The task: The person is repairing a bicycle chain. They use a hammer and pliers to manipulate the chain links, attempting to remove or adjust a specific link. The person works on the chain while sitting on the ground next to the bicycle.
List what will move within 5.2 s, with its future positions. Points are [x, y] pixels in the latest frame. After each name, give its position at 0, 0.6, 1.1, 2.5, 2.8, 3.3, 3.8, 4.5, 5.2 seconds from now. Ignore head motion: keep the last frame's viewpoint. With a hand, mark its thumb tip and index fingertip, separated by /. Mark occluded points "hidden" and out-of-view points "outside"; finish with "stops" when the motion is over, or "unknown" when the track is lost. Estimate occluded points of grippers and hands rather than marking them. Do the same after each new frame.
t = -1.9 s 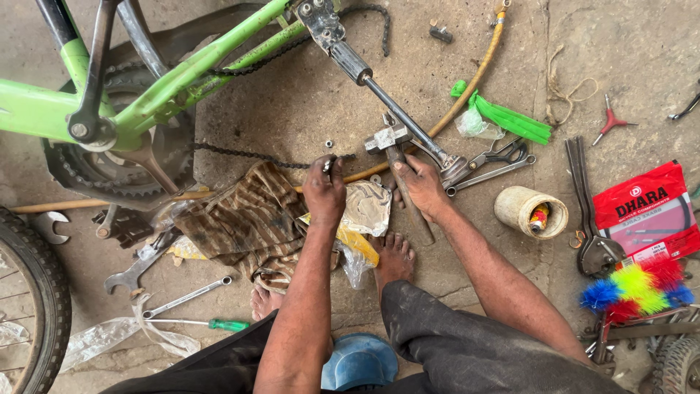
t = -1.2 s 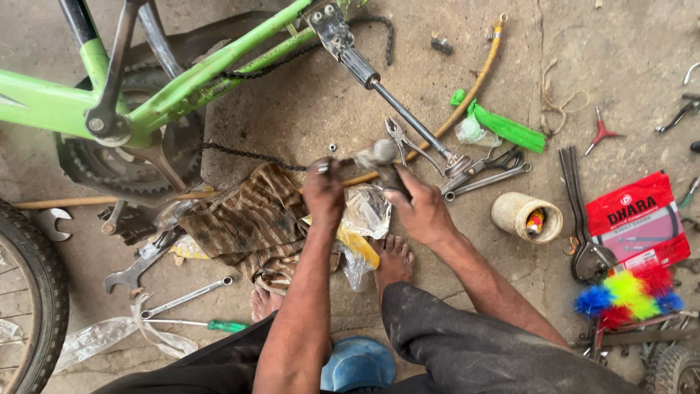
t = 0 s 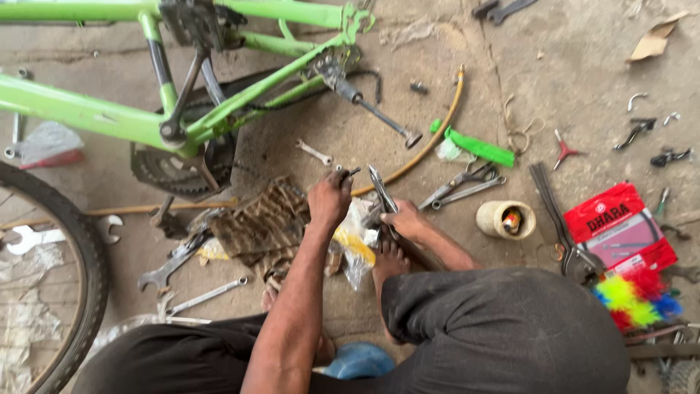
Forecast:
metal pliers: [382, 192] [371, 192] [369, 187] [368, 183] [363, 190] [382, 189] stops
black bicycle chain: [341, 175] [345, 180] [346, 174] [338, 168] [341, 166] [342, 168] [348, 160] [359, 147] [357, 149]
left hand: [350, 179]/[347, 173] [354, 183]/[351, 176] [353, 175]/[349, 168] [347, 168]/[343, 163] [343, 169]/[345, 163] [336, 179]/[335, 172] [345, 163]/[346, 153] [359, 150]/[359, 146] [351, 145]/[349, 140]
right hand: [381, 217]/[377, 214] [371, 219]/[368, 208] [370, 207]/[367, 204] [372, 208]/[369, 208] [370, 179]/[377, 158] [353, 177]/[359, 181] [363, 161]/[358, 160] [365, 147]/[360, 140] [361, 146]/[358, 149]

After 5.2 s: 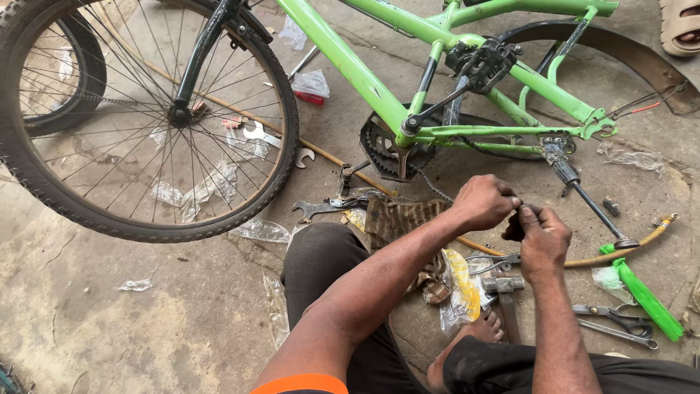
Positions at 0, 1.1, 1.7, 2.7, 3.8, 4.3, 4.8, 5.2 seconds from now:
black bicycle chain: [518, 208] [511, 219] [509, 216] [481, 181] [432, 191] [487, 199] [507, 206] [502, 200]
left hand: [518, 201]/[515, 197] [514, 213]/[507, 214] [508, 211]/[506, 212] [479, 182]/[486, 185] [500, 226]/[496, 228] [502, 218]/[499, 220] [497, 207]/[502, 207] [494, 199]/[495, 204]
right hand: [525, 208]/[518, 208] [524, 216]/[516, 215] [523, 214]/[522, 216] [521, 225]/[516, 228] [544, 192]/[549, 194] [504, 207]/[498, 216] [524, 223]/[521, 211] [513, 213]/[513, 196]

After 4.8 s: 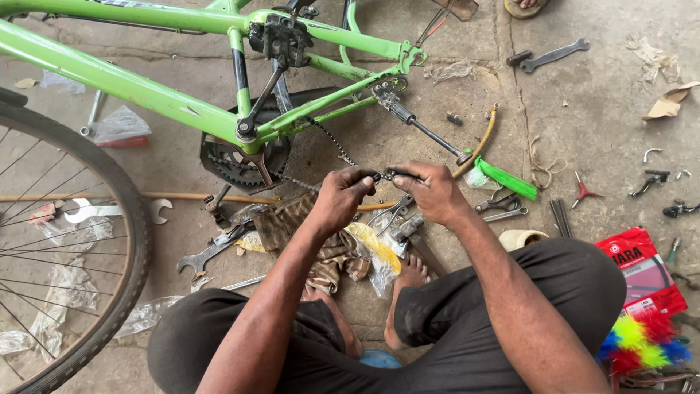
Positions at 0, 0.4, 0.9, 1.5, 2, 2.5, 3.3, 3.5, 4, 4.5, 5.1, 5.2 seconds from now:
small metal punch: [405, 173] [396, 176] [400, 174] [400, 175] [398, 176] [395, 169] [392, 169] [392, 172] [392, 174] [391, 181] [396, 177] [396, 177]
left hand: [369, 181]/[375, 177] [361, 178]/[366, 180] [361, 181]/[367, 182] [362, 174]/[367, 180] [361, 174]/[367, 177] [372, 177]/[365, 167] [360, 174]/[365, 166] [356, 172]/[363, 168] [360, 175]/[364, 172] [362, 182]/[367, 179] [365, 177]/[369, 178] [365, 177]/[369, 178]
right hand: [397, 183]/[390, 172] [382, 182]/[373, 167] [384, 181]/[371, 170] [381, 177]/[373, 166] [381, 177]/[374, 166] [379, 170]/[377, 163] [379, 165]/[377, 160] [379, 170]/[375, 161] stops

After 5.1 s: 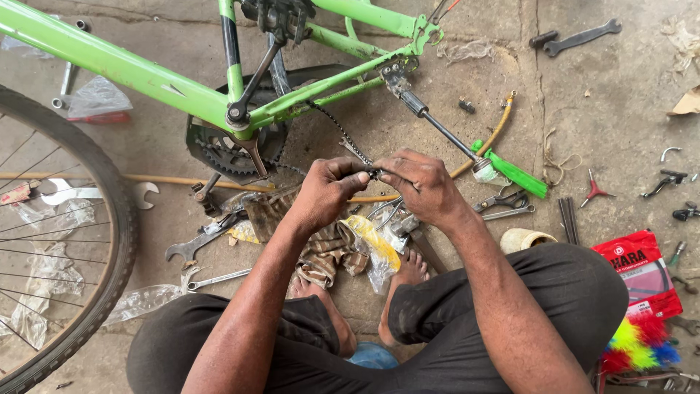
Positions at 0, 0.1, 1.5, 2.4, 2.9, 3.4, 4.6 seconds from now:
left hand: [367, 176]/[371, 178] [367, 176]/[371, 177] [377, 179]/[359, 168] stops
right hand: [382, 178]/[376, 165] [382, 176]/[376, 164] [382, 173]/[374, 160] [385, 165]/[378, 155] stops

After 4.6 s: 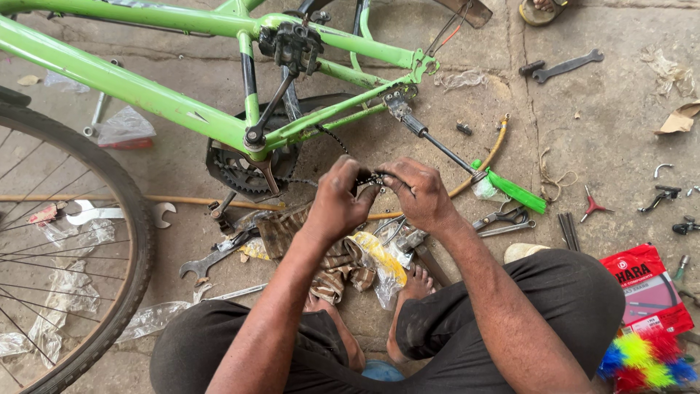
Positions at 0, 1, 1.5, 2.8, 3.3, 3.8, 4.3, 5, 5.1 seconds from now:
black bicycle chain: [373, 178] [331, 184] [329, 179] [377, 179] [381, 187] [380, 185] [378, 188] [376, 180] [376, 179]
left hand: [378, 185]/[365, 179] [372, 218]/[370, 217] [381, 194]/[379, 189] [370, 182]/[372, 174] [374, 192]/[375, 184] [376, 191]/[378, 182] [375, 194]/[377, 184] [373, 187]/[375, 181] [373, 186]/[375, 180]
right hand: [384, 178]/[381, 171] [419, 190]/[409, 178] [365, 224]/[358, 214] [389, 179]/[382, 176] [392, 184]/[389, 185] [390, 183]/[385, 183] [387, 185]/[385, 185] [383, 176]/[385, 173] [383, 175]/[384, 171]

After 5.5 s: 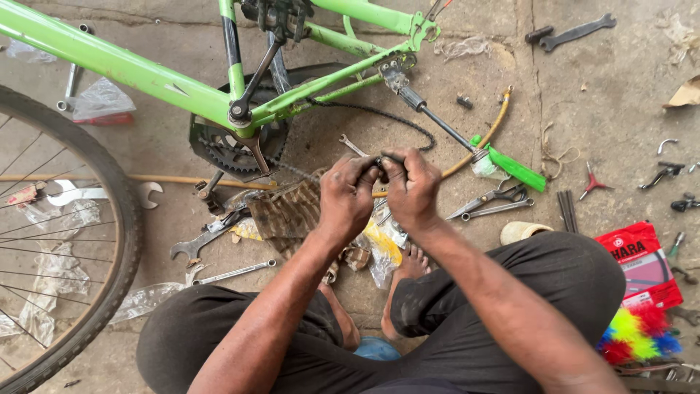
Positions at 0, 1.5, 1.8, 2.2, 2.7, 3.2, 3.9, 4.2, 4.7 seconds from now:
black bicycle chain: [378, 161] [372, 167] [375, 166] [374, 156] [373, 152] [372, 154] [369, 158] [371, 154] [358, 125]
left hand: [372, 168]/[374, 162] [372, 175]/[363, 164] [371, 177]/[366, 161] [375, 165]/[361, 150] [364, 161]/[362, 150] [373, 167]/[364, 153] [366, 167]/[360, 154] [366, 168]/[360, 156] [357, 137]/[351, 128]
right hand: [387, 148]/[386, 148] [384, 169]/[375, 160] [386, 169]/[379, 156] [389, 158]/[386, 151] [389, 153]/[385, 144] [384, 155]/[380, 147] [382, 157]/[377, 152] [383, 153]/[378, 149] [392, 166]/[396, 165]

